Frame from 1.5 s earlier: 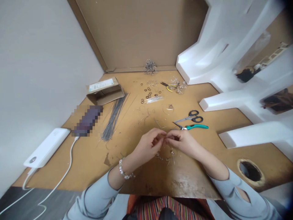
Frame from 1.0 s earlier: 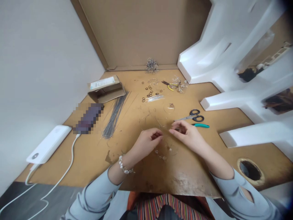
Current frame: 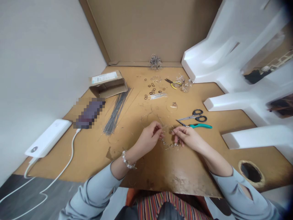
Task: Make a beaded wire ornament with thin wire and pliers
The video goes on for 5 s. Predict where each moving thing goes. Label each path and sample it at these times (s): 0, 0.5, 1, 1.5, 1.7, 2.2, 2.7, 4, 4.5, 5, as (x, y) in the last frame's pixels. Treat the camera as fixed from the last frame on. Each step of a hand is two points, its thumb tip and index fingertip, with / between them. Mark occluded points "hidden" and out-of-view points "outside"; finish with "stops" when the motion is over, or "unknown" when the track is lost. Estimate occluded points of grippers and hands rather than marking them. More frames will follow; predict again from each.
beaded wire ornament: (169, 142) (170, 143) (171, 143) (171, 143) (171, 143) (170, 143) (169, 143) (161, 145) stops
left hand: (162, 130)/(161, 131) (165, 133)/(167, 134) (165, 134)/(167, 135) (166, 137)/(169, 137) (165, 136)/(168, 136) (165, 135)/(167, 134) (165, 131)/(167, 133) (163, 127)/(165, 131) (162, 128)/(164, 132) (162, 128)/(163, 133)
right hand: (173, 130)/(173, 136) (173, 133)/(173, 138) (173, 133)/(174, 139) (174, 133)/(171, 135) (174, 134)/(171, 135) (173, 133)/(170, 134) (174, 135)/(170, 134) (168, 138)/(169, 138) (197, 133)/(194, 121) (195, 141)/(194, 124)

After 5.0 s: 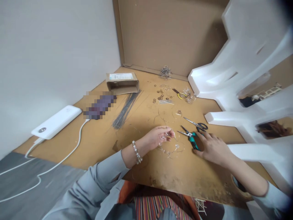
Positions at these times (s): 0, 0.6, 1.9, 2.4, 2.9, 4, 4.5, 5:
teal-handled pliers: (191, 137) (194, 139) (193, 142) (195, 144) (197, 147) (198, 148) (194, 145) (196, 147)
left hand: (172, 129)/(172, 134) (171, 128)/(171, 132) (172, 130)/(173, 135) (172, 131)/(173, 136) (172, 129)/(173, 135) (174, 132)/(175, 137) (175, 133)/(177, 138) (175, 132)/(178, 137)
right hand: (195, 148)/(195, 133) (200, 145)/(198, 137) (210, 144)/(202, 142) (213, 148)/(204, 145) (212, 156)/(204, 149) (214, 156)/(205, 147) (210, 150)/(200, 142) (213, 153)/(203, 145)

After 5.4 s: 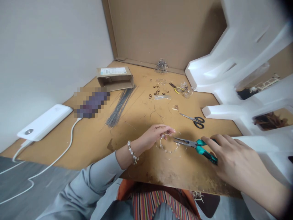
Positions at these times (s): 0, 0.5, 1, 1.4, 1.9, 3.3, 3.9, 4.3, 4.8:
beaded wire ornament: (169, 144) (171, 146) (171, 146) (173, 147) (173, 145) (172, 147) (175, 149) stops
teal-handled pliers: (197, 145) (194, 144) (191, 142) (190, 143) (191, 142) (191, 144) stops
left hand: (171, 127)/(174, 132) (172, 130)/(176, 134) (172, 132)/(178, 135) (170, 133)/(178, 135) (170, 132)/(177, 134) (172, 132)/(177, 128) (172, 135)/(180, 129) stops
right hand: (218, 153)/(205, 143) (215, 151)/(202, 142) (208, 148)/(198, 140) (207, 148)/(197, 139) (208, 148)/(197, 138) (207, 150)/(198, 141) (207, 151)/(198, 141) (205, 153)/(199, 144) (208, 151)/(199, 142)

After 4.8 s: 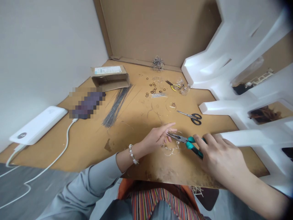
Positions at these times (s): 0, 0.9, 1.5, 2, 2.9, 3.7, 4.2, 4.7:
beaded wire ornament: (173, 145) (173, 145) (178, 138) (177, 138) (177, 140) stops
teal-handled pliers: (189, 142) (189, 143) (194, 137) (192, 137) (193, 138) (193, 138) (193, 138) (197, 141)
left hand: (169, 132)/(176, 124) (168, 132)/(175, 122) (170, 129)/(171, 134) (168, 128)/(169, 134) (169, 127)/(169, 133) stops
right hand: (205, 147)/(196, 138) (204, 150)/(196, 140) (207, 144)/(203, 135) (205, 144)/(201, 135) (208, 144)/(201, 133) (208, 144)/(202, 135) (210, 143)/(203, 135) (210, 149)/(203, 137)

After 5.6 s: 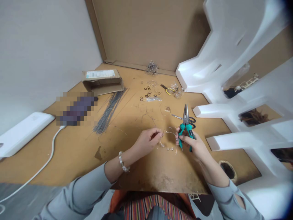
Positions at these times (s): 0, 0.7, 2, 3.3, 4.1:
beaded wire ornament: (169, 142) (167, 145) (169, 142) (168, 145) (167, 149)
teal-handled pliers: (186, 125) (178, 127) (181, 126) (180, 127) (176, 129)
left hand: (162, 134)/(162, 138) (162, 135)/(162, 137) (162, 136)/(164, 132) (164, 137)/(164, 140) (165, 139)/(166, 143)
right hand: (179, 136)/(177, 131) (175, 133)/(172, 131) (175, 136)/(174, 128) (175, 136)/(175, 130) (170, 142)/(170, 132)

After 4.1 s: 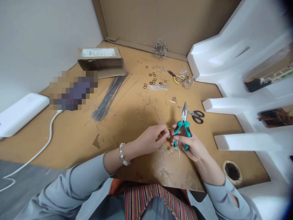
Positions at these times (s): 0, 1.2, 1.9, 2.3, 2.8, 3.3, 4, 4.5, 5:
left hand: (169, 134)/(169, 138) (166, 129)/(166, 133) (165, 129)/(165, 132) (166, 128)/(165, 132) (167, 130)/(167, 133) (168, 134)/(170, 137) (167, 135)/(164, 138) stops

